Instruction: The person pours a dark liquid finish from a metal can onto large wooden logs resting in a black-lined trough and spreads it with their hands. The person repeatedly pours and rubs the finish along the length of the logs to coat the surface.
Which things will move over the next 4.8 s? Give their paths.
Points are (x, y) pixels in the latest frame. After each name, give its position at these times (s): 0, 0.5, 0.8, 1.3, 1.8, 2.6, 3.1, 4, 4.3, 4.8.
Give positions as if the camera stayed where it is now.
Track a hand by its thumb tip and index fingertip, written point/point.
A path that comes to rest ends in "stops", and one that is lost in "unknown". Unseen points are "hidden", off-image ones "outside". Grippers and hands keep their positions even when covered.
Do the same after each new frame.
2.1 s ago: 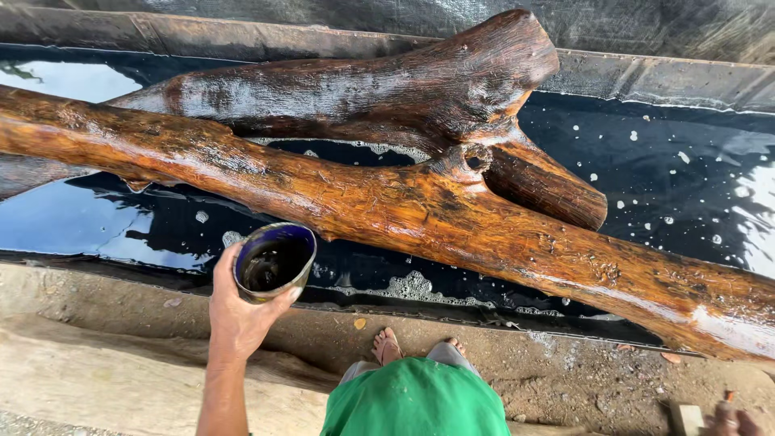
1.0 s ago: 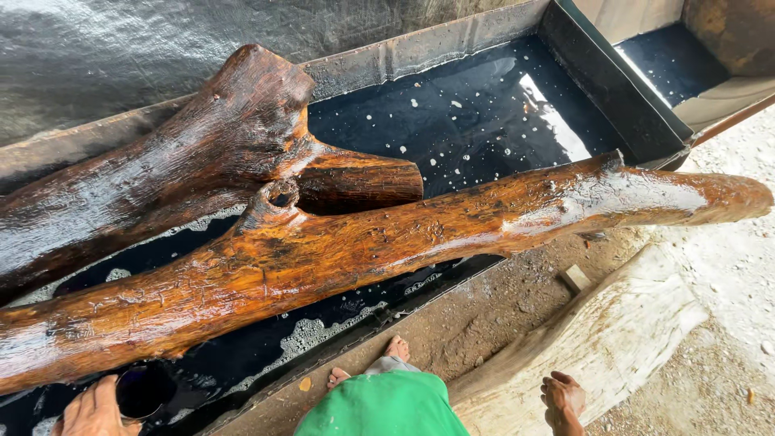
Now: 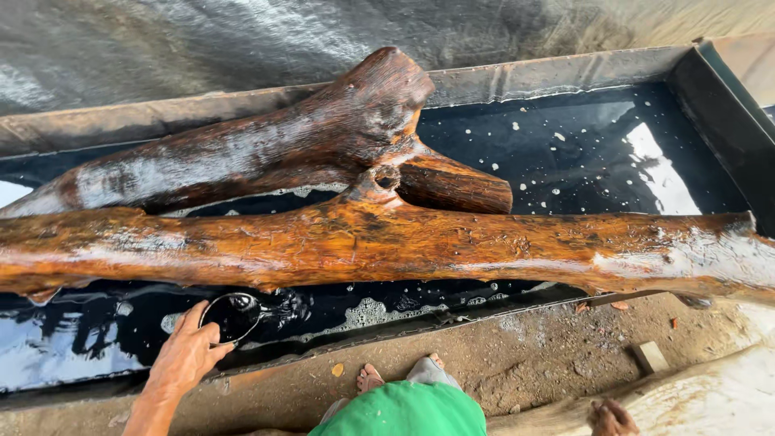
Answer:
ribbed metal can: (231, 319) (190, 327) (250, 307) (402, 252) (454, 245) (449, 250) (375, 245) (374, 245) (369, 244) (320, 155)
left hand: (239, 344)/(220, 335) (211, 355)/(176, 350) (265, 342)/(230, 318) (399, 297)/(384, 230) (448, 286)/(442, 221) (451, 287)/(427, 242) (386, 283)/(357, 238) (395, 276)/(341, 218) (384, 281)/(333, 211) (337, 185)/(296, 116)
right hand: (606, 371)/(605, 367) (604, 287)/(611, 279) (540, 258)/(547, 246) (521, 251)/(525, 233) (511, 247)/(518, 228) (460, 242)/(473, 204) (422, 237)/(441, 206) (404, 246)/(401, 192) (395, 234)/(403, 189) (378, 232)/(405, 194)

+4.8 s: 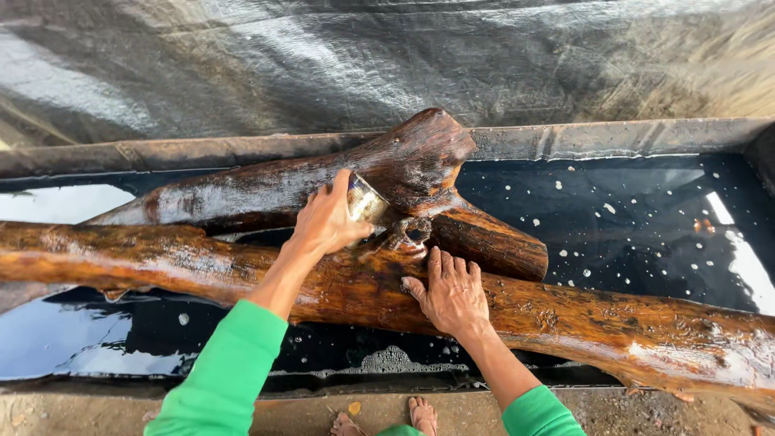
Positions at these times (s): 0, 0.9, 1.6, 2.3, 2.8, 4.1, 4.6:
ribbed metal can: (362, 202) (285, 179) (176, 333) (223, 330) (190, 336) (334, 190) (293, 190)
left hand: (374, 232)/(345, 166) (300, 208)/(273, 149) (185, 363)/(154, 313) (226, 353)/(213, 298) (191, 365)/(176, 308) (324, 216)/(324, 166) (287, 226)/(278, 167)
right hand: (407, 281)/(439, 246) (410, 279)/(438, 246) (420, 277)/(447, 243) (429, 282)/(453, 248) (439, 275)/(465, 252) (423, 277)/(457, 260) (424, 276)/(457, 260)

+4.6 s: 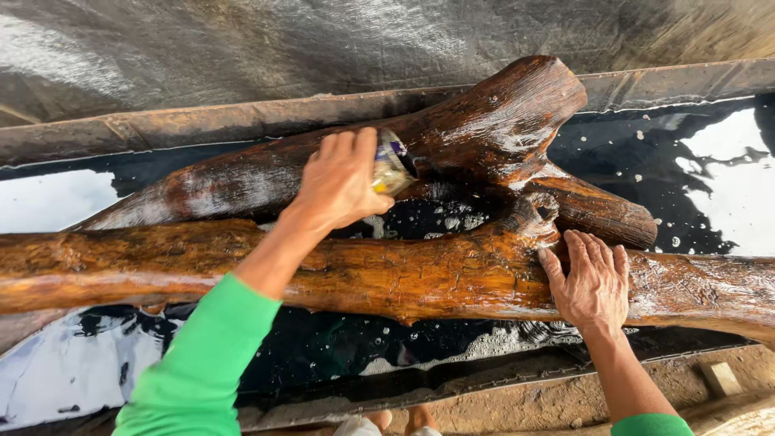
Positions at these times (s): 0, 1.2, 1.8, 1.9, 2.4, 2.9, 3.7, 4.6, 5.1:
ribbed metal can: (390, 163) (275, 335) (312, 329) (310, 331) (316, 336) (308, 324) (324, 322) (274, 345) (322, 218)
left hand: (387, 208)/(366, 135) (272, 363)/(259, 305) (316, 358)/(285, 305) (320, 360)/(288, 307) (326, 365)/(288, 316) (317, 349)/(279, 305) (335, 343)/(298, 293) (297, 375)/(231, 334) (326, 267)/(291, 197)
right hand: (544, 253)/(571, 230) (562, 234)/(578, 219) (497, 187)/(476, 182) (493, 181)/(464, 186) (500, 174)/(473, 185) (496, 177)/(471, 184) (481, 174)/(449, 176) (462, 181)/(430, 173) (433, 202)/(411, 198)

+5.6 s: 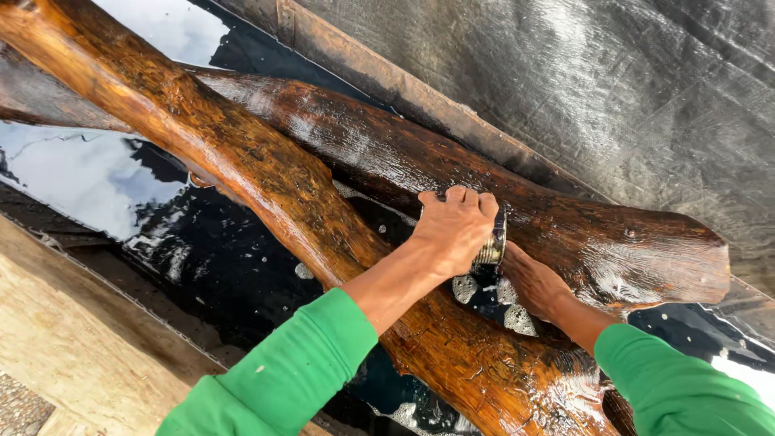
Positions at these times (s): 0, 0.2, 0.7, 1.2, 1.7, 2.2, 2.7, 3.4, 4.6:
ribbed metal can: (486, 237) (483, 228) (483, 216) (368, 199) (272, 267) (298, 290) (243, 286) (417, 219) (528, 238)
left hand: (463, 245)/(481, 198) (472, 244)/(487, 192) (490, 236)/(522, 189) (358, 256)/(330, 170) (270, 299)/(246, 241) (294, 304)/(294, 250) (254, 323)/(217, 258) (388, 236)/(409, 184) (499, 248)/(554, 205)
right hand: (520, 288)/(503, 260) (510, 279)/(505, 262) (504, 276)/(486, 255) (539, 299)/(541, 286) (539, 300)/(528, 278) (543, 292)/(519, 273) (490, 257)/(456, 236) (469, 264)/(444, 232) (589, 334)/(540, 306)

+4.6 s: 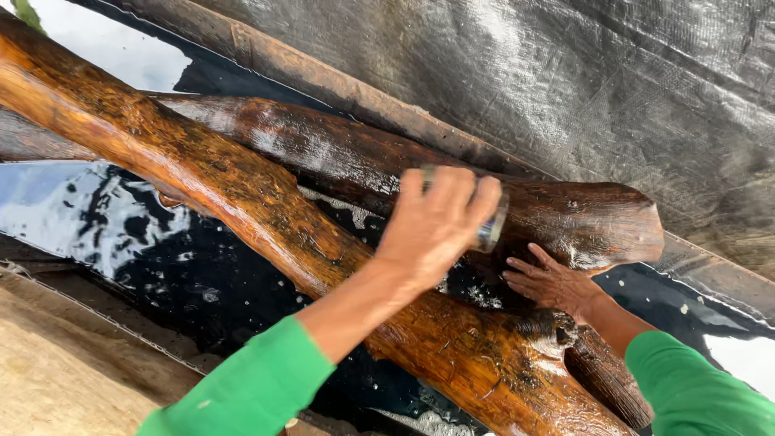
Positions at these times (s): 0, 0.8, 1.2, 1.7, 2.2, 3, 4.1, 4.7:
ribbed metal can: (470, 211) (198, 284) (252, 278) (234, 299) (325, 250) (570, 254) (147, 254) (205, 275)
left hand: (448, 224)/(486, 177) (230, 283)/(166, 269) (263, 302)/(233, 252) (254, 314)/(210, 279) (321, 289)/(308, 218) (545, 255)/(581, 225) (173, 288)/(163, 229) (192, 283)/(211, 236)
right hand: (554, 306)/(507, 286) (556, 321)/(516, 297) (569, 361)/(564, 335) (562, 335)/(552, 322) (539, 349)/(519, 327) (541, 340)/(532, 293) (612, 390)/(623, 381) (410, 282)/(441, 264)

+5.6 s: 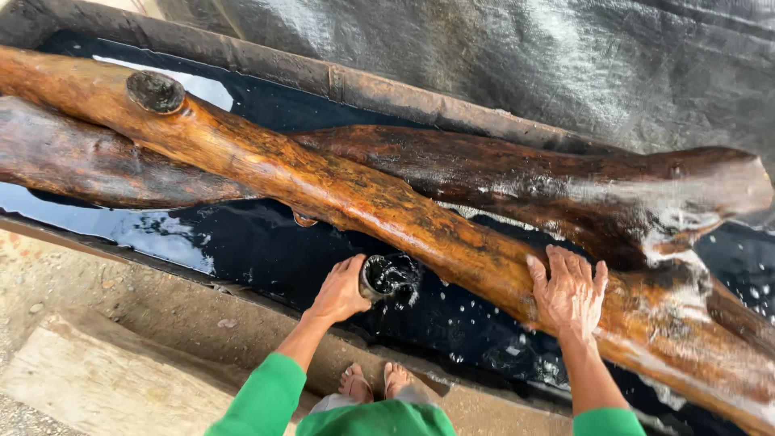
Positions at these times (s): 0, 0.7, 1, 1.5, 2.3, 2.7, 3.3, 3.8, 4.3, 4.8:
ribbed metal can: (381, 277) (394, 247) (377, 236) (234, 175) (184, 153) (124, 122) (156, 140) (146, 158) (112, 117) (117, 127)
left hand: (378, 303)/(372, 243) (398, 284)/(369, 222) (379, 269)/(351, 210) (246, 204)/(213, 152) (200, 186)/(147, 133) (143, 152)/(80, 100) (172, 168)/(115, 120) (163, 182)/(106, 137) (122, 152)/(76, 97) (114, 157)/(91, 96)
right hand: (527, 257)/(549, 241) (429, 267)/(455, 215) (397, 249)/(412, 201) (273, 186)/(287, 131) (243, 176)/(247, 122) (232, 171)/(247, 122) (231, 173)/(249, 123) (232, 171)/(251, 124) (242, 171)/(261, 133) (257, 171)/(276, 138)

